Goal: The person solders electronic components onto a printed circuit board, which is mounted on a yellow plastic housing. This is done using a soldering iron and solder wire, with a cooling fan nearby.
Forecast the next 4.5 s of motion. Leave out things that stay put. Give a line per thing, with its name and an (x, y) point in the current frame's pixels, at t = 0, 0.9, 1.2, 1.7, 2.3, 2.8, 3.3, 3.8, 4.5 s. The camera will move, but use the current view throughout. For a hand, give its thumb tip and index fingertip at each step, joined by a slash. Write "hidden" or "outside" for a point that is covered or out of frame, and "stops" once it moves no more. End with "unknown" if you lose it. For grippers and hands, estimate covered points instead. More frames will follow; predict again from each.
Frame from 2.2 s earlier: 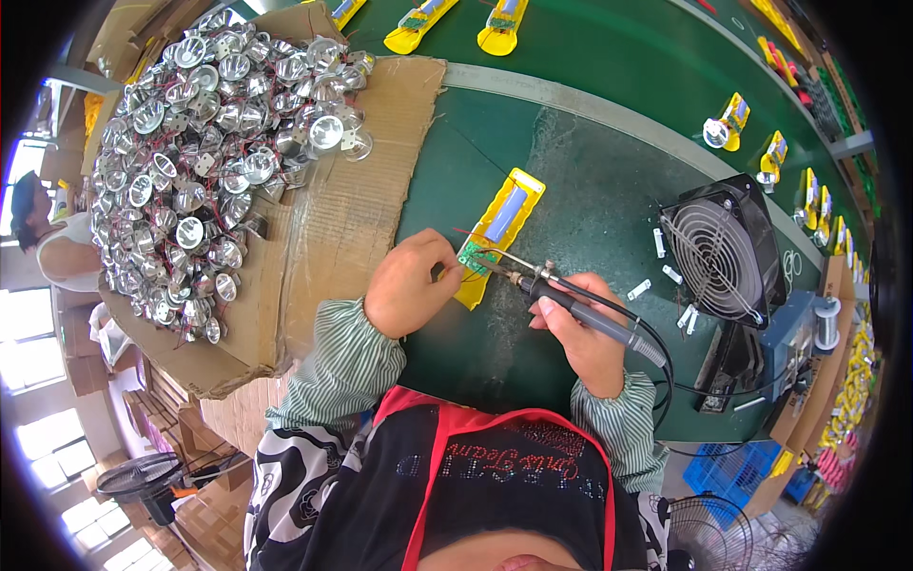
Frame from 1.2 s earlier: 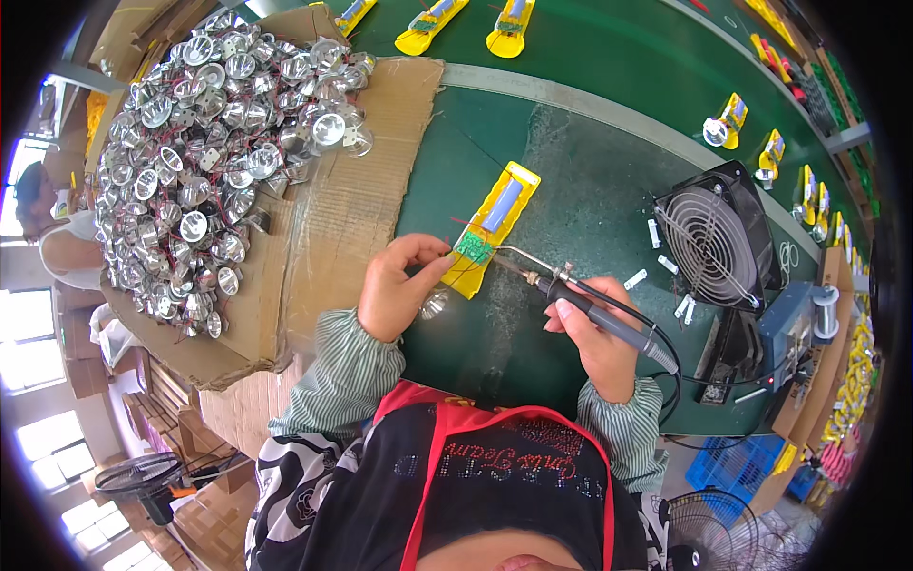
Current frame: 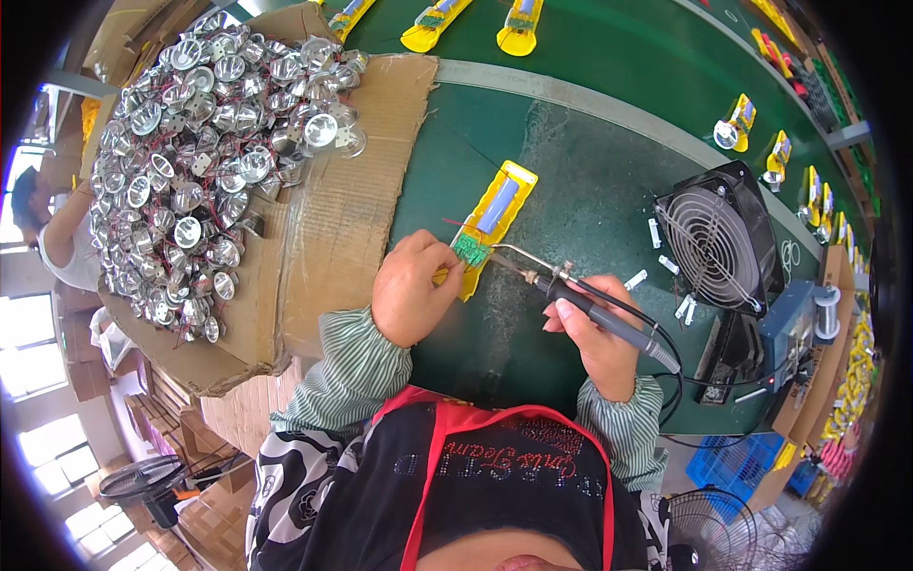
soldering iron: (588, 310) (650, 318) (650, 308) (645, 316) (631, 329) (634, 319) (625, 334) (623, 341) (615, 338)
yellow housing with circuit board: (486, 226) (643, 119) (737, 108) stops
yellow housing with circuit board: (522, 21) (522, 21) (522, 21) (529, 68) (482, 220) stops
left hand: (455, 268)/(448, 267) (605, 157)/(601, 124) (621, 74)/(624, 36) (527, 126)/(536, 77) (335, 31)/(321, 20) (378, 74)/(363, 68) (363, 204)/(363, 175) (286, 207)/(282, 185) (340, 192)/(335, 187)
right hand: (562, 307)/(567, 291) (629, 313)/(637, 302) (637, 308)/(645, 297) (634, 311)/(641, 300) (617, 327)/(626, 312) (617, 318)/(626, 305) (605, 331)/(611, 315) (600, 338)/(607, 323) (591, 336)/(599, 320)

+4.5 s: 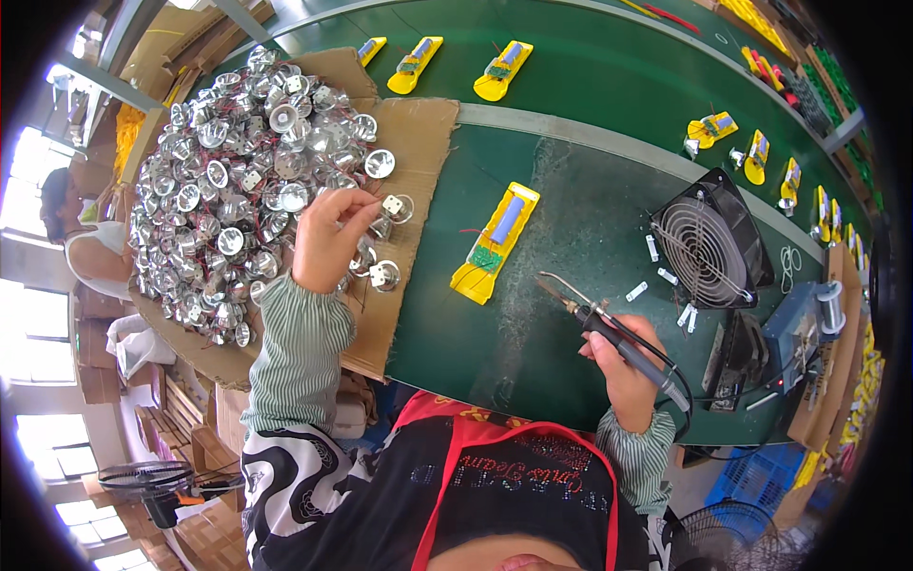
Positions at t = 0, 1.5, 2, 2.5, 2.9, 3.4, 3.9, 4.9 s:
soldering iron: (616, 340) (576, 299) (594, 305) (587, 303) (580, 301) (596, 299) (622, 319) (648, 328)
yellow housing with circuit board: (495, 243) (495, 243) (495, 243) (495, 243) (495, 243) (495, 243) (497, 240) (711, 134)
yellow housing with circuit board: (502, 70) (502, 70) (502, 70) (502, 70) (502, 70) (502, 70) (502, 70) (560, 72)
left hand: (373, 213)/(369, 210) (464, 273)/(459, 268) (464, 274)/(459, 269) (470, 277)/(464, 273) (470, 280)/(464, 277) (469, 281)/(464, 277) (478, 296)/(467, 270) (558, 100)/(555, 58)
right hand: (593, 339)/(601, 325) (542, 295)/(548, 284) (563, 301)/(569, 289) (550, 302)/(556, 292) (547, 300)/(551, 289) (561, 295)/(567, 284) (595, 317)/(601, 306) (626, 324)/(632, 315)

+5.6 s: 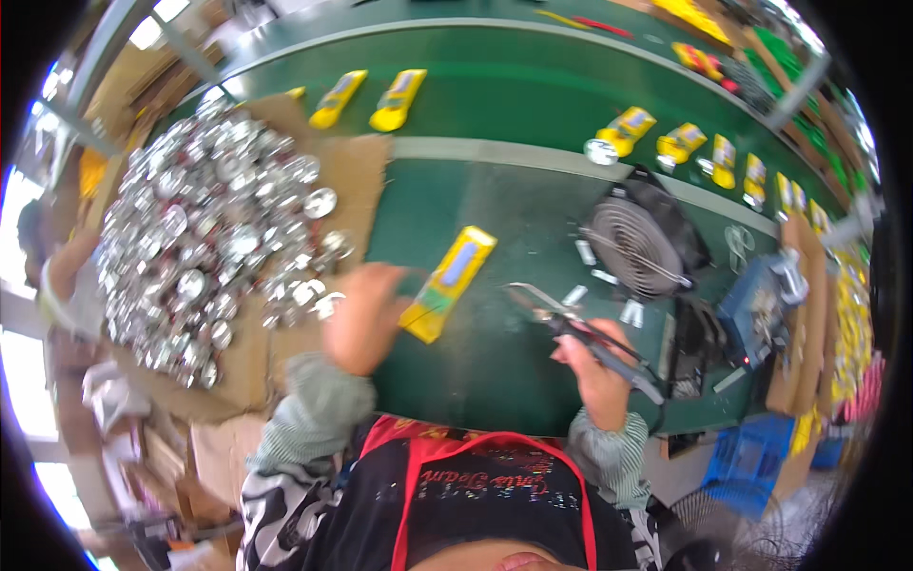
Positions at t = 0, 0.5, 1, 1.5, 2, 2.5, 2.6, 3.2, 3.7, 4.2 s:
soldering iron: (591, 341) (567, 359) (559, 352) (531, 342) (519, 335) (534, 332) (544, 338) (535, 347) (558, 353) (536, 346)
left hand: (397, 305)/(392, 271) (287, 232)/(286, 231) (377, 302)/(376, 300) (411, 314)/(407, 310) (413, 317)/(407, 314) (414, 314)/(408, 313) (409, 314)/(404, 313) (396, 313)/(393, 310) (416, 330)/(415, 313) (411, 322)/(407, 317)
right hand: (564, 342)/(571, 328) (537, 358)/(542, 345) (531, 353)/(538, 337) (498, 346)/(502, 330) (487, 339)/(490, 326) (499, 333)/(503, 320) (501, 335)/(505, 320) (503, 346)/(507, 335) (523, 352)/(526, 337) (500, 346)/(503, 332)

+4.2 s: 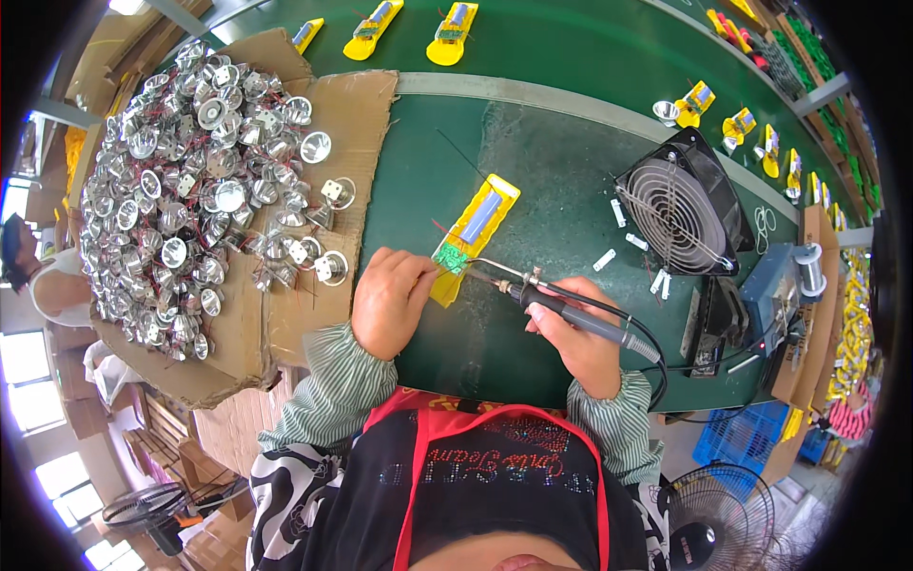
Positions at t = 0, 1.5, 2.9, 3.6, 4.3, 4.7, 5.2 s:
soldering iron: (573, 315) hidden (621, 311) (605, 332) (577, 326) (568, 320) (563, 317)
yellow housing with circuit board: (471, 237) (478, 228) (670, 71) hidden hidden hidden hidden
yellow housing with circuit board: (452, 33) (452, 33) (477, 218) (473, 247) stops
left hand: (431, 276)/(426, 270) (447, 297)/(437, 266) (464, 279)/(473, 221) (297, 166)/(295, 159) (432, 282)/(427, 277) (440, 287)/(435, 281) (441, 289)/(436, 282)

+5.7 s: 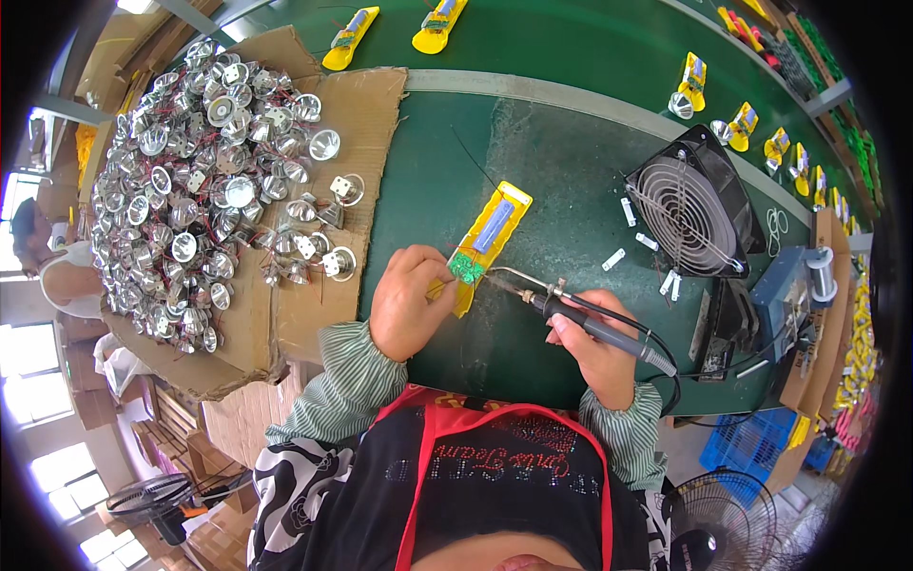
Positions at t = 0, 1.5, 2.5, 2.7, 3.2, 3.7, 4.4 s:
soldering iron: (592, 325) (569, 313) (635, 310) (636, 302) (630, 302) (628, 319) (607, 338)
yellow housing with circuit board: (481, 246) (481, 246) (622, 116) (695, 86) stops
yellow housing with circuit board: (441, 21) (441, 21) (441, 21) (441, 21) (503, 12) (486, 214) (482, 244)
left hand: (448, 287)/(444, 279) (443, 282)/(438, 276) (579, 159)/(564, 127) (626, 91)/(612, 57) (479, 66)/(476, 21) (464, 273)/(486, 225) (316, 278)/(315, 264)
right hand: (556, 321)/(562, 307) (533, 311)/(538, 296) (611, 302)/(616, 293) (613, 296)/(620, 286) (606, 295)/(611, 286) (607, 313)/(615, 299) (583, 332)/(591, 315)

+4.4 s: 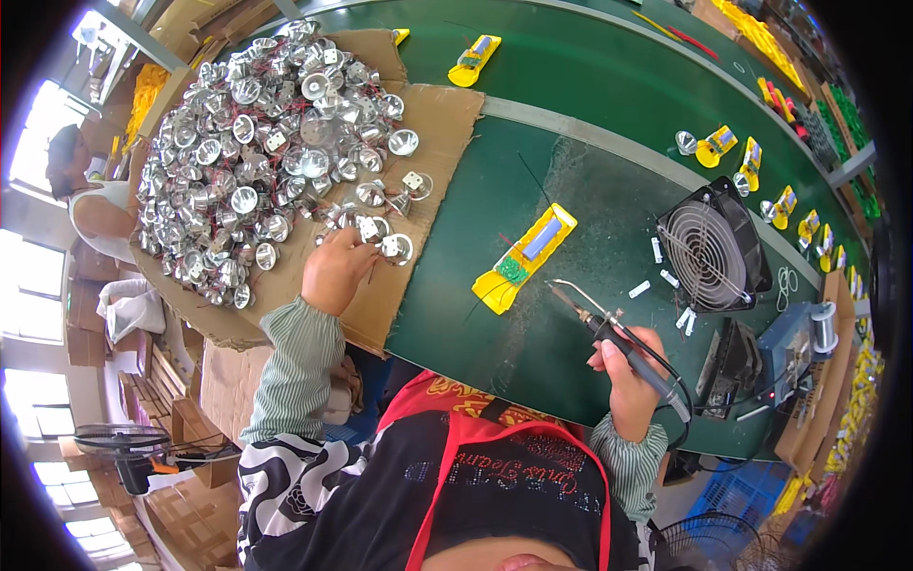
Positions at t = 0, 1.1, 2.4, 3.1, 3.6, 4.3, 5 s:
soldering iron: (628, 354) (599, 325) hidden (603, 330) (604, 332) (631, 336) (636, 325)
yellow housing with circuit board: (525, 257) (525, 257) (525, 257) (525, 257) (525, 257) (547, 248) (714, 125)
left hand: (368, 260)/(370, 247) (491, 280)/(486, 275) (487, 281)/(485, 275) (488, 297)/(485, 293) (490, 298)/(487, 294) (496, 312)/(495, 287) (645, 119)/(642, 93)
right hand: (607, 345)/(615, 332) (567, 316)/(572, 307) unknown

